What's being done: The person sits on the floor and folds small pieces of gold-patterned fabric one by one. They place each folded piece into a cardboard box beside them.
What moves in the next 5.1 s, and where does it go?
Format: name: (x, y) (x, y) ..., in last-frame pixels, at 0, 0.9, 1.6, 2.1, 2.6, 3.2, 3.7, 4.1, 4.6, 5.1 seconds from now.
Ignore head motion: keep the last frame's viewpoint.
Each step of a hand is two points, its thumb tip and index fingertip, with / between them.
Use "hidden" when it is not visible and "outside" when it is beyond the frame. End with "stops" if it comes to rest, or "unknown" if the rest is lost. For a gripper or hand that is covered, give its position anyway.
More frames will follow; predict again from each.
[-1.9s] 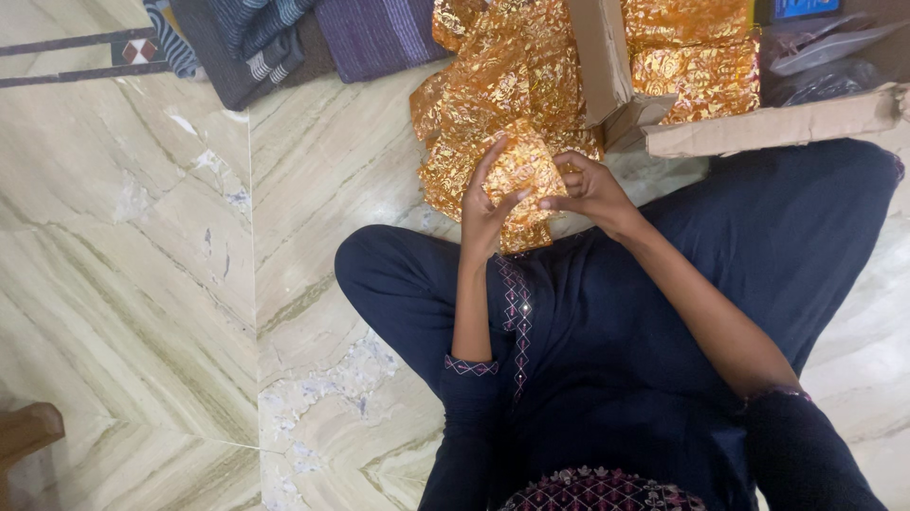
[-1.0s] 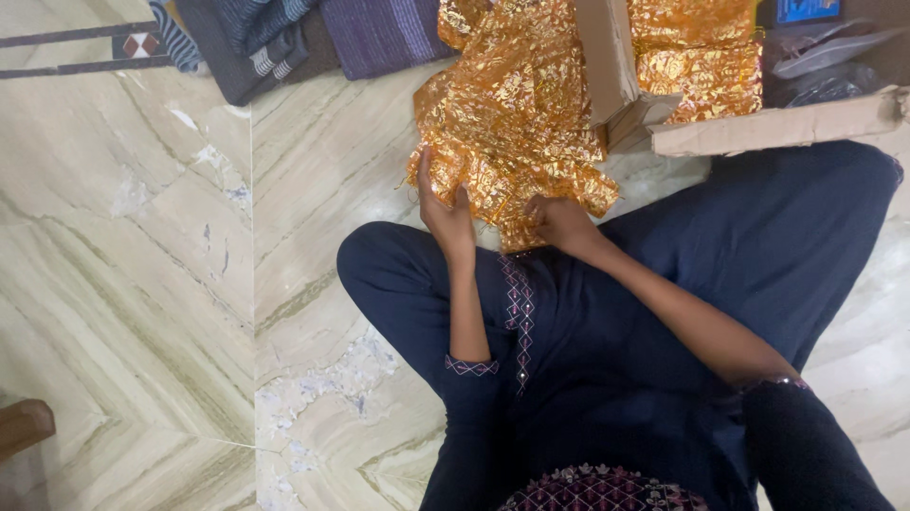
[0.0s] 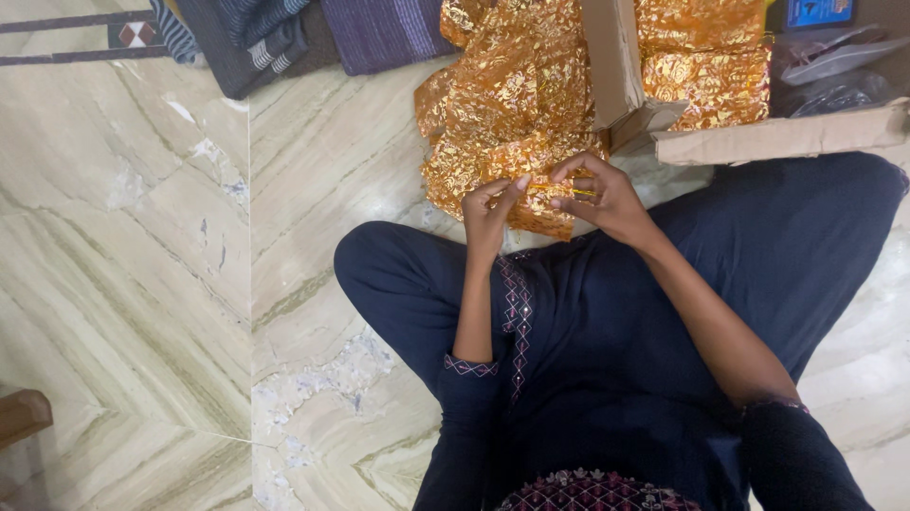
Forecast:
bunch of gold-patterned fabric pouches: (518, 162) (527, 160) (522, 158) (492, 156) (498, 156) (541, 186) (547, 189) (544, 183) (530, 179) (498, 178)
left hand: (523, 182)/(527, 182) (528, 183)/(529, 180) (529, 186)/(532, 178) (507, 176)/(508, 168) (510, 175)/(510, 170) (502, 184)/(502, 213) (546, 189)/(549, 186) (534, 183)/(539, 178) (513, 173)/(513, 161) (464, 173)/(475, 160)
right hand: (553, 203)/(557, 178) (546, 208)/(549, 189) (557, 201)/(554, 179) (547, 212)/(562, 202) (559, 191)/(566, 184) (568, 191)/(570, 161) (565, 181)/(572, 150) (561, 180)/(577, 139) (566, 172)/(582, 143) (539, 204)/(538, 192)

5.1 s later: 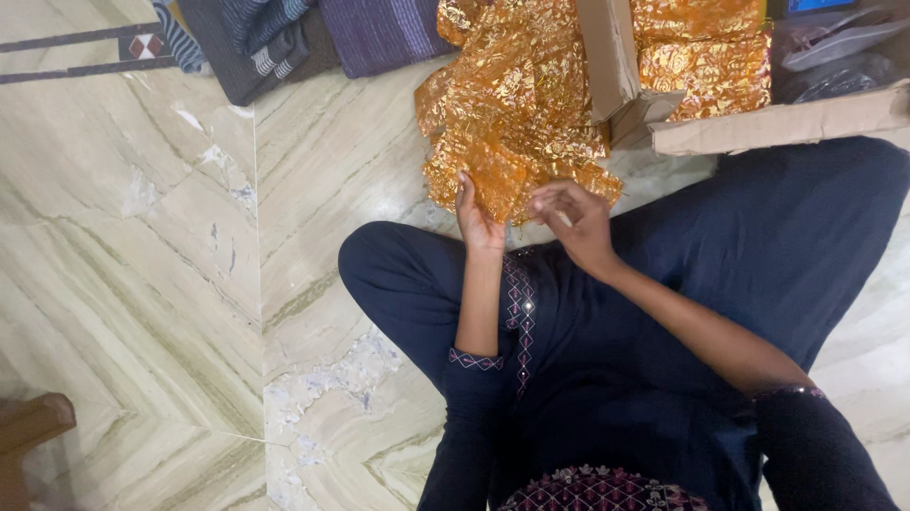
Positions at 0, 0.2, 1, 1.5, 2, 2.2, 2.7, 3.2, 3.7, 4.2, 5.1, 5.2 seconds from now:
bunch of gold-patterned fabric pouches: (498, 180) (498, 180) (511, 175) (512, 171) (514, 174) (515, 174) (517, 170) (511, 171) (532, 138) (507, 167) (461, 168) (463, 168)
left hand: (464, 176)/(475, 163) (468, 176)/(479, 162) (471, 170)/(480, 156) (477, 166)/(477, 155) (486, 165)/(477, 152) (488, 164)/(476, 152) (488, 169)/(480, 156) (467, 166)/(442, 163) (527, 171)/(484, 142) (495, 165)/(480, 147) (456, 166)/(443, 147) (458, 166)/(446, 147)
right hand: (538, 205)/(537, 194) (532, 206)/(529, 193) (537, 194)/(548, 193) (542, 190)/(550, 180) (546, 186)/(555, 171) (541, 191)/(558, 172) (542, 184)/(564, 156) (550, 176)/(559, 158) (572, 157)/(582, 146) (544, 179)/(550, 164) (590, 181)/(595, 162) (587, 187)/(597, 163)

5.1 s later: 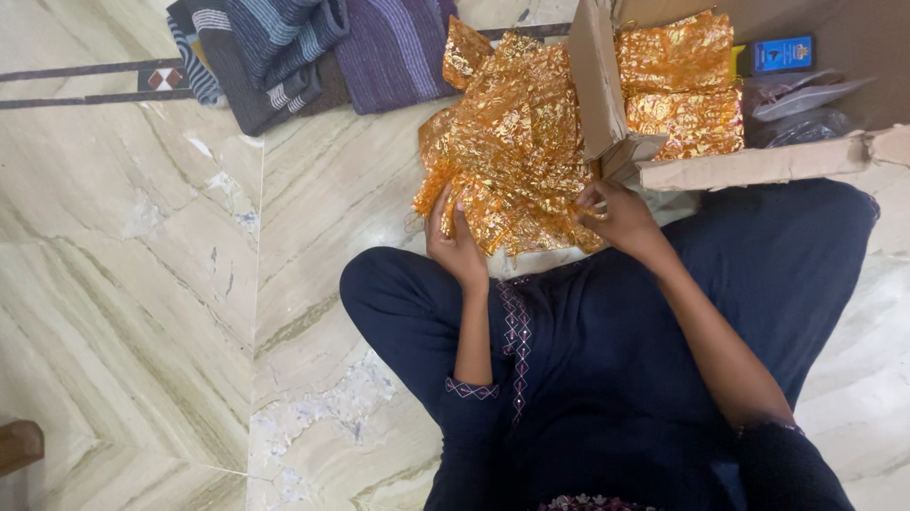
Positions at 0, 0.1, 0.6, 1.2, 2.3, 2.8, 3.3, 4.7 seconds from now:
bunch of gold-patterned fabric pouches: (462, 207) (464, 206) (482, 199) (520, 209) (526, 204) (534, 215) (545, 231) (527, 216)
gold-patterned fabric pouch: (572, 224) (567, 223) (543, 207) (517, 248) (536, 247) (543, 233) hidden hidden
left hand: (457, 205)/(446, 188) (459, 205)/(449, 188) (483, 209)/(482, 194) (481, 207)/(507, 205) (514, 207)/(526, 203) (533, 216)/(527, 207) (545, 222)/(543, 212) (512, 205)/(496, 186)
right hand: (581, 222)/(585, 205) (578, 229)/(586, 207) (575, 201)/(578, 193) (537, 269)/(522, 262) (548, 222)/(551, 208) (564, 209)/(564, 201) (562, 208)/(564, 200) (536, 236)/(540, 225)

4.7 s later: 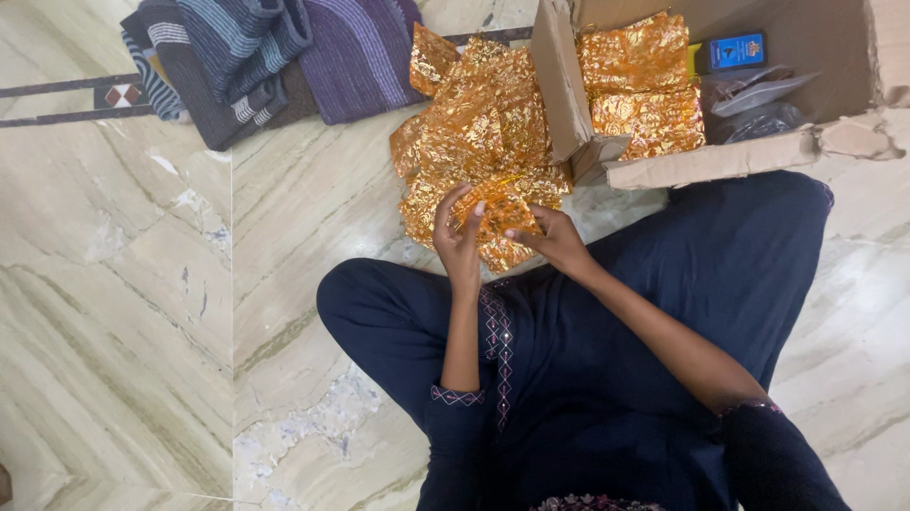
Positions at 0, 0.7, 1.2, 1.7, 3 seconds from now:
bunch of gold-patterned fabric pouches: (498, 216) (504, 226) (500, 226) (503, 242) (515, 242)
left hand: (482, 206)/(465, 187) (485, 207)/(482, 198) (470, 206)/(467, 200) (477, 220)/(456, 180) (490, 228)/(482, 224)
right hand: (508, 235)/(511, 224) (507, 233)/(506, 221) (505, 239)/(510, 231) (507, 248)/(504, 232) (521, 247)/(525, 241)

